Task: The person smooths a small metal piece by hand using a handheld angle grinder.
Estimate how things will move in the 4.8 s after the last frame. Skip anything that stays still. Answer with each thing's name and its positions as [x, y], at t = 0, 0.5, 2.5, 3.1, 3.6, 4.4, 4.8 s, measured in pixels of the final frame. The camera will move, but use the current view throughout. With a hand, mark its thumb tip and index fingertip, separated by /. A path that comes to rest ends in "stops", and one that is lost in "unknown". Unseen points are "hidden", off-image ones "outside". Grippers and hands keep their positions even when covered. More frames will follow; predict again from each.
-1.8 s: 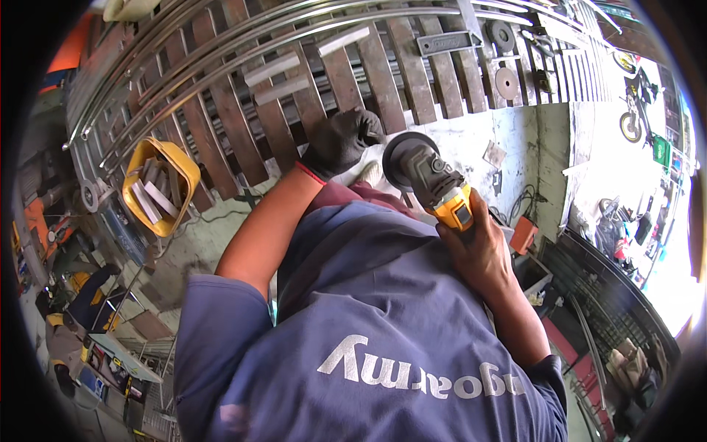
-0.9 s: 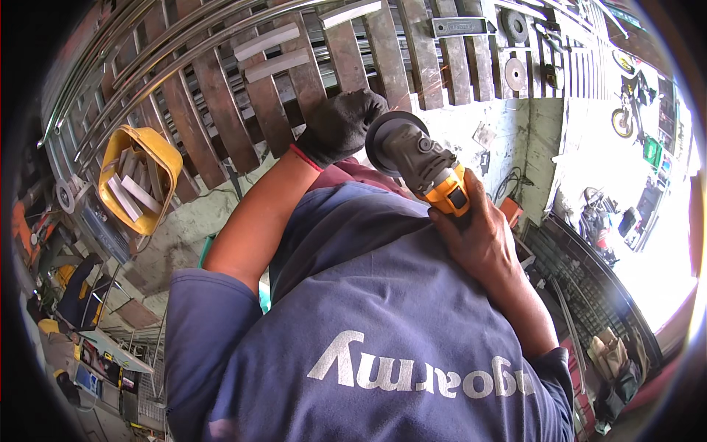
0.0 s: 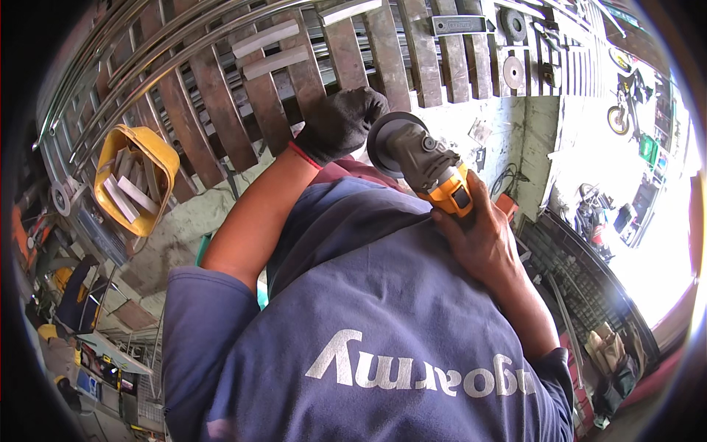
yellow and grey angle grinder: [426, 167] [423, 158] [551, 216] [555, 215] [524, 270] [519, 283] [551, 252]
short metal angle piece: hidden hidden [459, 193] [458, 197] [477, 252] [470, 283] [381, 136]
left hand: [379, 119]/[380, 115] [381, 125]/[385, 113] [459, 216]/[459, 202] [449, 214]/[479, 184] [505, 226]/[540, 192] [512, 266]/[538, 219] [390, 162]/[407, 119]
right hand: [437, 216]/[465, 168] [435, 209]/[462, 161] [518, 272]/[563, 214] [522, 267]/[565, 215] [521, 320]/[531, 264] [518, 333]/[527, 268] [541, 296]/[544, 245]

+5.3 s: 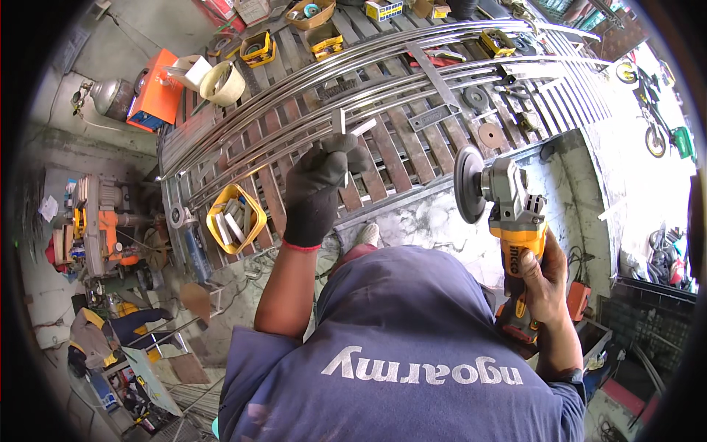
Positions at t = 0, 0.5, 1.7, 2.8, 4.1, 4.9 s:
yellow and grey angle grinder: [516, 212] [500, 204] [430, 213] [439, 211] [421, 211] [471, 154]
short metal angle piece: [340, 144] [354, 175] [398, 201] [399, 200] hidden [365, 191]
left hand: [341, 159]/[341, 126] [369, 185]/[369, 173] [390, 201]/[393, 195] [390, 202]/[394, 192] [394, 204]/[397, 195] [366, 177]/[377, 179]
right hand: [523, 252]/[518, 220] [505, 243]/[511, 216] [441, 245]/[454, 205] [446, 242]/[463, 205] [432, 240]/[447, 203] [475, 192]/[493, 172]

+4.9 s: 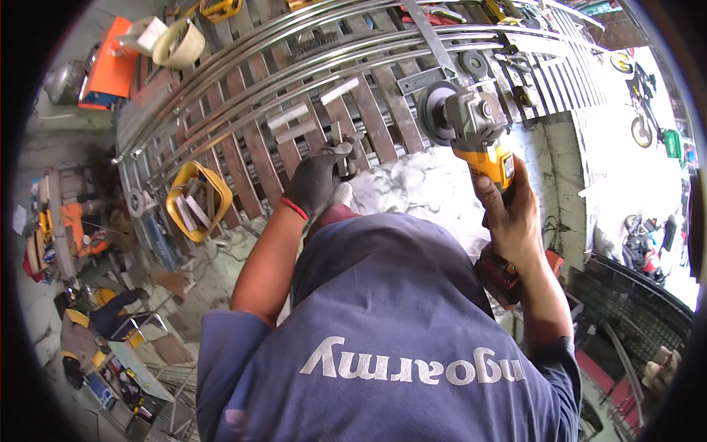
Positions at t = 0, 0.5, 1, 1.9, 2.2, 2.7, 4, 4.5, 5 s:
yellow and grey angle grinder: [477, 135] [474, 168] [465, 182] [478, 176] [471, 231] [464, 241] [516, 193] [523, 208] [488, 194]
short metal angle piece: [345, 160] [342, 157] [368, 184] [345, 171] [347, 182] [360, 181] [202, 212] stops
short metal angle piece: [295, 131] [295, 131] [295, 131] [295, 131] [295, 131] [295, 131] [295, 131] [305, 124] [345, 142]
left hand: [346, 145]/[358, 146] [348, 170]/[349, 151] [373, 196]/[369, 159] [348, 177]/[351, 140] [334, 165]/[353, 126] [353, 169]/[362, 125] [241, 161]/[240, 151] [304, 125]/[303, 109] [355, 149]/[351, 130]
right hand: [480, 180]/[498, 157] [471, 225]/[505, 169] [465, 244]/[499, 180] [484, 244]/[502, 190] [497, 289]/[492, 232] [488, 302]/[490, 230] [520, 239]/[521, 204] [524, 255]/[529, 222] [489, 240]/[508, 207]

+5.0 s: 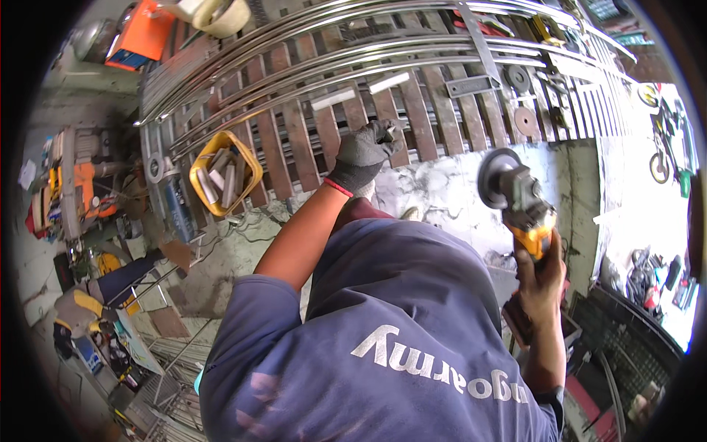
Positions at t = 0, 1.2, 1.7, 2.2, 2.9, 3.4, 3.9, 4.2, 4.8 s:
yellow and grey angle grinder: [524, 207] [448, 192] [441, 188] [453, 192] [439, 187] [438, 190] [480, 188] [511, 174] [528, 185]
short metal angle piece: [389, 135] [412, 157] [413, 159] [413, 160] hidden hidden [406, 136] [433, 156] [454, 183]
left hand: [398, 143]/[396, 124] [413, 155]/[420, 143] [414, 160]/[421, 147] [414, 158]/[421, 144] [413, 167]/[418, 152] [414, 168]/[419, 151] [411, 148]/[415, 139] [441, 172]/[433, 158] [464, 194]/[441, 182]
right hand: [519, 251]/[540, 222] [455, 230]/[478, 186] [449, 228]/[471, 181] [458, 231]/[482, 188] [446, 225]/[468, 181] [446, 230]/[468, 186] [478, 227]/[507, 191] [504, 222]/[536, 183] [519, 242]/[550, 195]

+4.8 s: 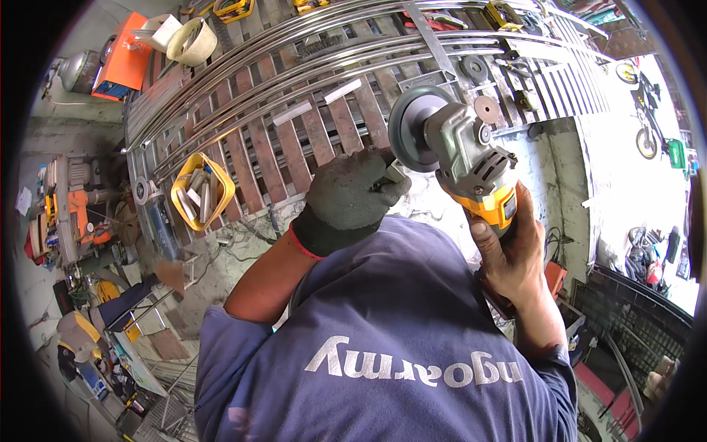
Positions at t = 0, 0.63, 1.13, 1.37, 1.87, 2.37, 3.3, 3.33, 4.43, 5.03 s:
yellow and grey angle grinder: [473, 164] [472, 168] [460, 218] [450, 222] [447, 227] [470, 216] [499, 195] [502, 195] [470, 158] [444, 189]
short metal angle piece: [393, 173] [393, 179] [337, 160] [343, 164] [347, 169] [296, 152] [351, 186] [350, 181] [314, 170] [365, 153]
left hand: [410, 184]/[385, 175] [401, 192]/[386, 183] [331, 149]/[346, 119] [335, 149]/[349, 117] [338, 156]/[351, 121] [325, 149]/[316, 109] [342, 183]/[358, 194] [340, 180]/[356, 190] [326, 188]/[325, 174] [372, 157]/[376, 140]
right hand: [470, 223]/[501, 171] [470, 231]/[501, 174] [479, 278]/[489, 212] [469, 287]/[483, 212] [469, 293]/[481, 215] [484, 275]/[495, 216] [505, 241]/[512, 205] [506, 241]/[513, 204] [488, 196]/[482, 170] [450, 231]/[474, 188]

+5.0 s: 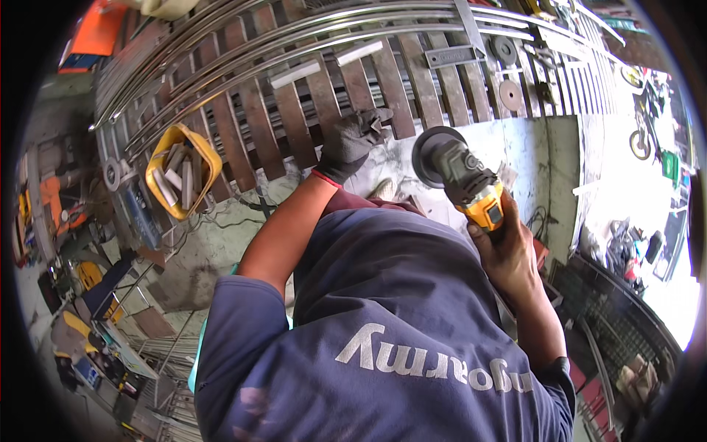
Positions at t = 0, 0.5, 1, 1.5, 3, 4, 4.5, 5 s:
yellow and grey angle grinder: [467, 181] [434, 178] [426, 173] [421, 171] [419, 166] [472, 173] [526, 197] [526, 202]
short metal angle piece: [374, 125] [384, 133] [385, 134] hidden hidden [369, 114] [439, 153] [443, 172]
left hand: [382, 130]/[388, 112] [388, 135]/[394, 119] [385, 135]/[392, 122] [386, 139]/[390, 124] [384, 147]/[388, 126] [384, 126]/[388, 115] [440, 180]/[441, 172] [442, 193]/[449, 191]
right hand: [470, 227]/[498, 184] [442, 225]/[467, 177] [435, 219]/[460, 170] [432, 216]/[456, 169] [430, 212]/[454, 164] [470, 218]/[502, 184] [508, 249]/[548, 208] [507, 255]/[548, 210]

